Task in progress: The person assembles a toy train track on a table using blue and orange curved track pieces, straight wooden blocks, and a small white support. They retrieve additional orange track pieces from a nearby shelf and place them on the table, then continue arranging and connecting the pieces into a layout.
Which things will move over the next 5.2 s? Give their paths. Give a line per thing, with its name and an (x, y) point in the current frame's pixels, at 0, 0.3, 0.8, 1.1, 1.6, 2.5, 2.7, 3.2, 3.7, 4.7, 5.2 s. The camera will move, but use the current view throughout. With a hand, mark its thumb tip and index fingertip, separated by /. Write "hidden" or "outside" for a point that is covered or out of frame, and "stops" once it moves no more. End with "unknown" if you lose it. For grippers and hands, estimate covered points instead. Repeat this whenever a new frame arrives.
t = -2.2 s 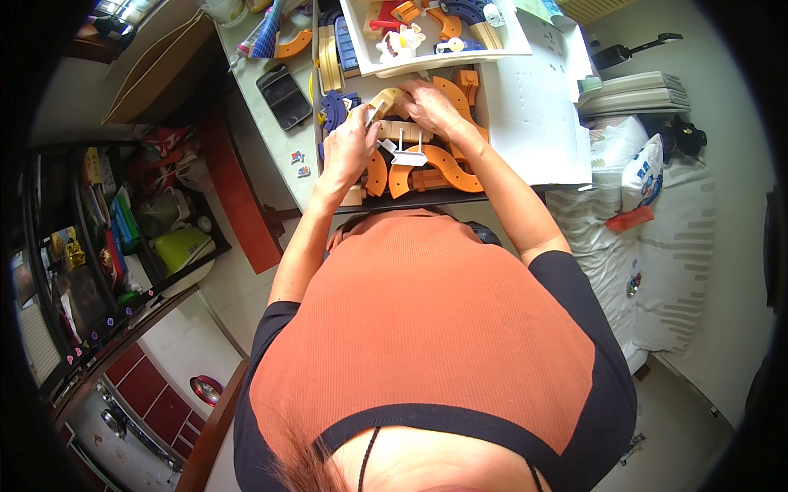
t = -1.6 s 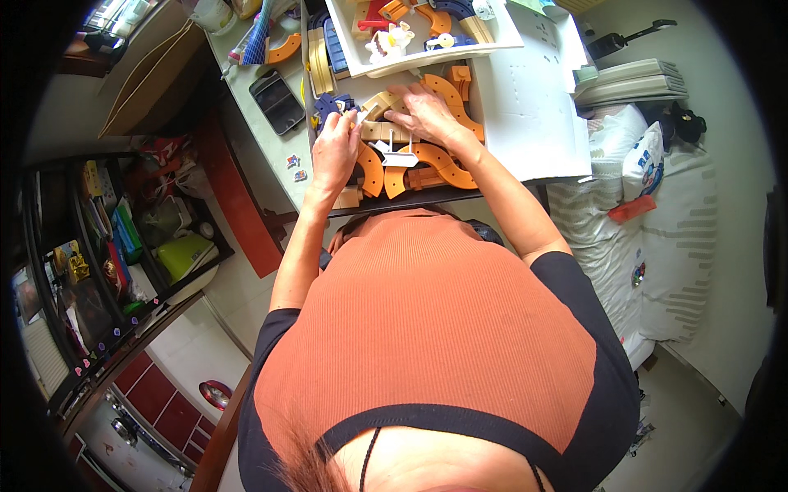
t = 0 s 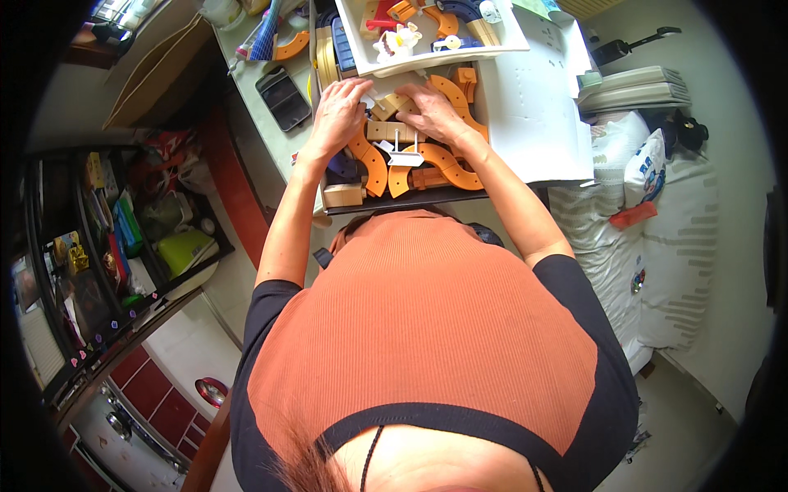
white plastic bin: (428, 27) (428, 27) (428, 27) (428, 27) (428, 27) (430, 13) (440, 10) (238, 14) (229, 220) (179, 191) (176, 179)
navy curved track with wooden block: (477, 20) (477, 20) (477, 20) (477, 20) (476, 20) (515, 85) (496, 119) (501, 98) (495, 74) (441, 5) (441, 5)
blue toy boat: (343, 46) (343, 46) (343, 46) (343, 46) (343, 46) (343, 46) (343, 46) (343, 46) (343, 46) (349, 48) (352, 66)
left hand: (358, 101)/(367, 82) (354, 117)/(359, 101) (339, 129)/(354, 114) (333, 129)/(346, 108) (339, 123)/(348, 110) (363, 55)/(359, 51) (355, 56)/(358, 54) (183, 184)/(189, 168) (270, 327)/(257, 309) (228, 282)/(223, 269) (225, 268)/(222, 257)
right hand: (399, 112)/(399, 90) (400, 116)/(399, 94) (400, 117)/(398, 94) (406, 109)/(406, 94) (465, 13)/outside (515, 75)/(498, 65) (491, 112)/(484, 102) (492, 95)/(484, 86) (485, 69)/(489, 61) (336, 47)/(341, 22) (352, 64)/(358, 45)

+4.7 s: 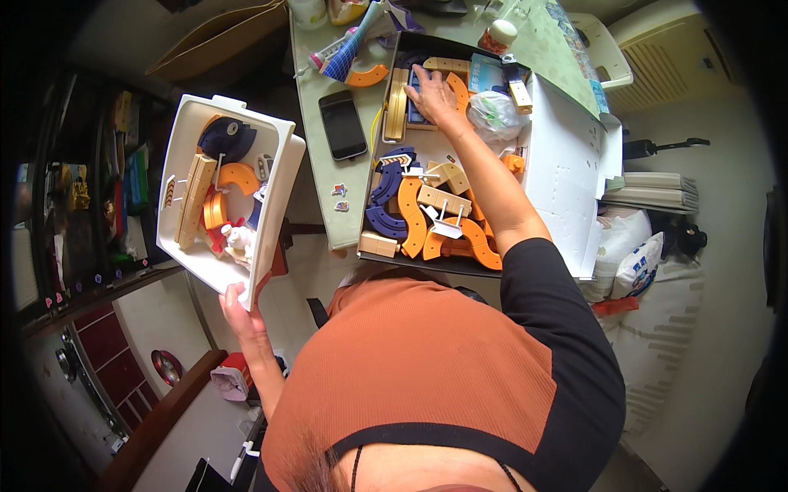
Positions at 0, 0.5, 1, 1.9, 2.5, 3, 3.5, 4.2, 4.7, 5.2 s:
white plastic bin: (228, 194) (228, 179) (232, 192) (239, 182) (242, 171) (283, 68) (328, 49) (600, 56) (562, 48) (586, 77)
blue toy boat: (420, 98) (419, 119) stops
blue lattice toy tower: (348, 50) (348, 50) (352, 48) (463, 115) (453, 128) stops
short orange curved track: (367, 77) (367, 77) (363, 79) hidden hidden (490, 145) stops
white and pink toy tower: (330, 53) (330, 53) (330, 53) (330, 53) (337, 48) outside (583, 167) (619, 229) (613, 238) (551, 200)
left hand: (238, 287)/(235, 271) (237, 272)/(236, 259) (250, 287)/(248, 274) (250, 274)/(247, 264) (256, 274)/(249, 262) (251, 154)/(253, 144) (267, 127)/(273, 112) (538, 45)/(531, 47) (522, 50)/(514, 47) (508, 95)/(508, 78)
right hand: (405, 89)/(417, 66) (415, 114)/(427, 97) (354, 40)/(383, 33) (459, 112)/(473, 109) (353, 43)/(348, 34) (472, 28)/(492, 7) (548, 185)/(567, 185) (584, 238)/(596, 237) (586, 251)/(598, 242) (522, 214)/(536, 199)

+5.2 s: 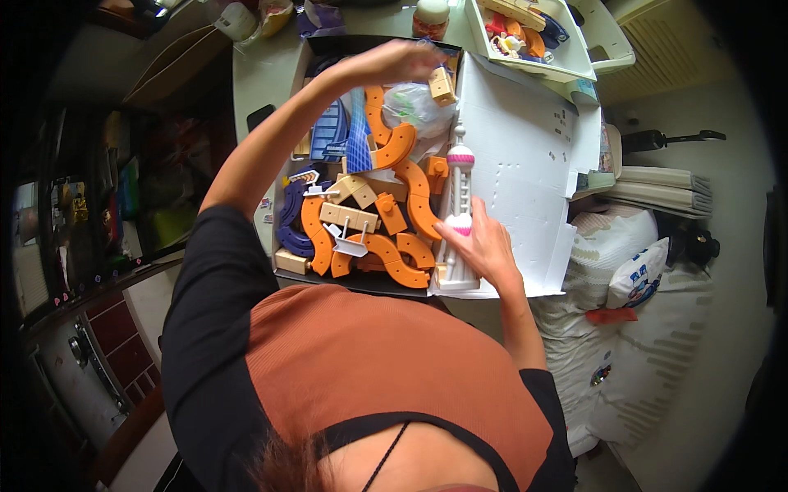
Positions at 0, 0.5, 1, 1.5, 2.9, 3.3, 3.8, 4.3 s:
blue lattice toy tower: (358, 133) (363, 116) (326, 137) (327, 154) (338, 165) (254, 181) (316, 104) (339, 126)
short orange curved track: (396, 146) (393, 145) (377, 127) (363, 156) (403, 178) (531, 144) hidden hidden
white and pink toy tower: (459, 212) (422, 198) (379, 233) stops
left hand: (435, 83)/(439, 63) (375, 170)/(378, 146) (323, 146)/(316, 104) (336, 147)/(341, 147) (367, 183)/(358, 169) (279, 181)/(275, 176) (320, 108)/(320, 110) (300, 112)/(321, 111)
right hand: (440, 225)/(471, 205) (412, 192)/(449, 176) (368, 140)/(379, 128) (353, 154)/(376, 136) (389, 169)/(405, 160) (513, 129)/(521, 127) (359, 231)/(375, 197) (380, 153)/(397, 144)

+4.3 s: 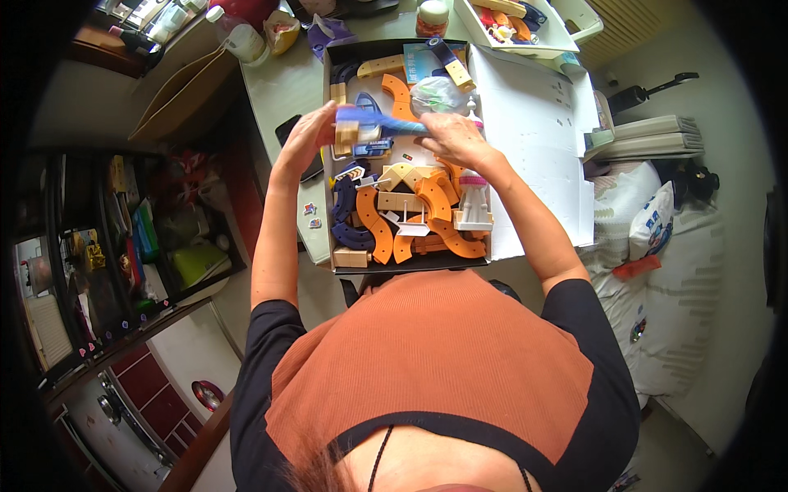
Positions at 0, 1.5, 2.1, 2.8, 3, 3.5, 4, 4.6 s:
blue toy boat: (369, 130) (315, 150) (337, 138) (394, 127) (399, 122) (400, 130) (401, 137) (401, 137)
blue lattice toy tower: (379, 121) (365, 98) (363, 103) (365, 96) stops
orange S-shaped track: (399, 97) (399, 97) (399, 97) (421, 85) (418, 91) (378, 113) (358, 136) (355, 136)
left hand: (342, 111)/(357, 110) (340, 158)/(302, 141) (359, 155)/(323, 129) (405, 149)/(378, 115) (417, 150)/(393, 114) (352, 130)/(345, 121) (352, 149)/(342, 126) (346, 161)/(339, 145)
right hand: (418, 141)/(430, 132) (362, 124)/(377, 124) (376, 138)/(387, 141) (431, 92)/(428, 81) (426, 95)/(424, 85) (382, 146)/(388, 118) (455, 55)/(457, 50) (528, 15)/(526, 9)

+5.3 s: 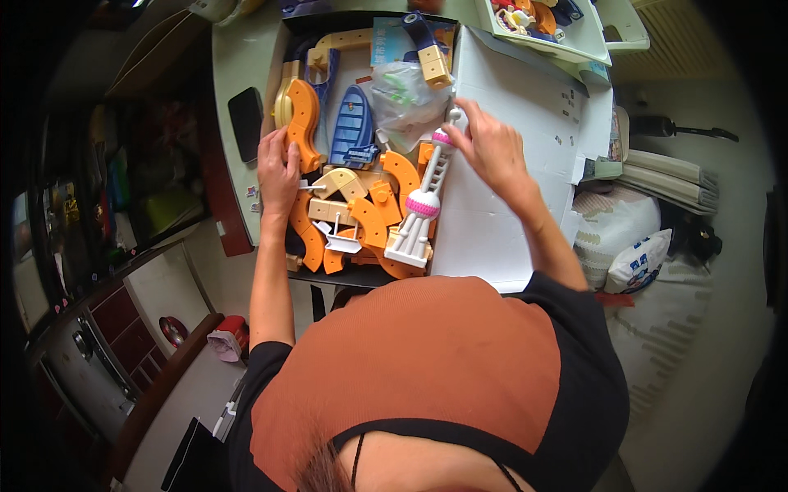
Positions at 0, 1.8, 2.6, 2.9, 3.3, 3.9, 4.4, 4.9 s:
blue toy boat: (353, 127) (359, 112) (353, 113) (354, 113) (344, 126) stops
white and pink toy tower: (427, 194) (376, 104) (375, 93) (370, 99) stops
orange S-shaped track: (304, 124) (304, 124) (304, 124) (304, 124) (307, 116) (298, 109) (310, 130) hidden
small white plastic bag: (406, 101) (406, 101) (425, 98) (431, 100) (416, 109) stops
left hand: (292, 144)/(286, 129) (376, 145)/(364, 106) (381, 142)/(348, 97) (380, 141)/(352, 105) (313, 138)/(297, 113) (300, 127)/(288, 104) (315, 121)/(298, 109) (337, 124)/(329, 96)
right hand: (452, 130)/(457, 106) (374, 89)/(375, 94) (370, 103)/(393, 100) (390, 94)/(394, 88) (393, 129)/(391, 122) (381, 134)/(385, 130) (389, 120)/(389, 112) (434, 55)/(434, 44)

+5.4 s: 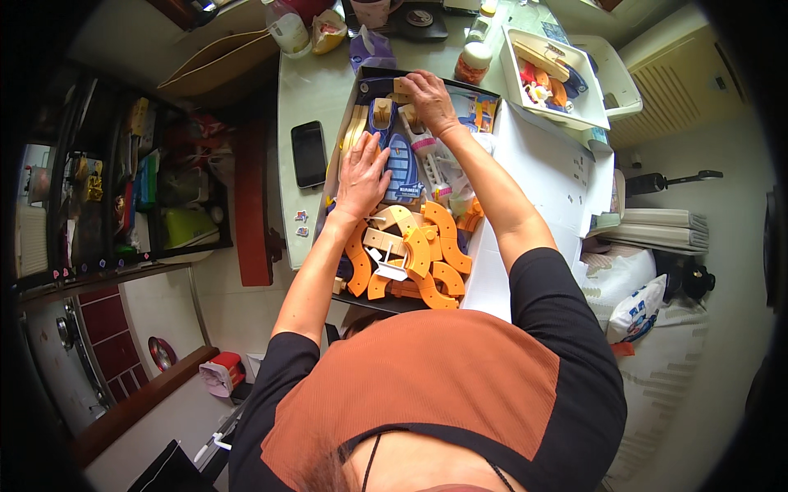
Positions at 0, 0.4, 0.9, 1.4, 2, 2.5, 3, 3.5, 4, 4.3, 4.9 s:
long wooden track with arrow sign: (539, 59) (539, 59) (539, 59) (538, 61) (454, 130) (485, 130) (452, 111) (456, 102) (453, 132) (437, 112) (460, 100)
left hand: (388, 172)/(387, 151) (387, 174)/(386, 153) (380, 174)/(383, 152) (374, 172)/(384, 152) (309, 162)/(315, 148) (321, 188)/(328, 180) (331, 197)/(339, 191) (349, 196)/(359, 186) (426, 132)/(420, 105) (442, 141)/(439, 128) (445, 109)/(444, 96)
right hand: (413, 92)/(402, 78) (414, 91)/(417, 84) (541, 79)/(548, 74) (558, 81)/(561, 73) (465, 166)/(479, 155) (482, 156)/(502, 151) (475, 131)/(482, 118) (482, 115)/(484, 99) (474, 152)/(478, 132) (438, 183)/(443, 171) (447, 136)/(458, 122)

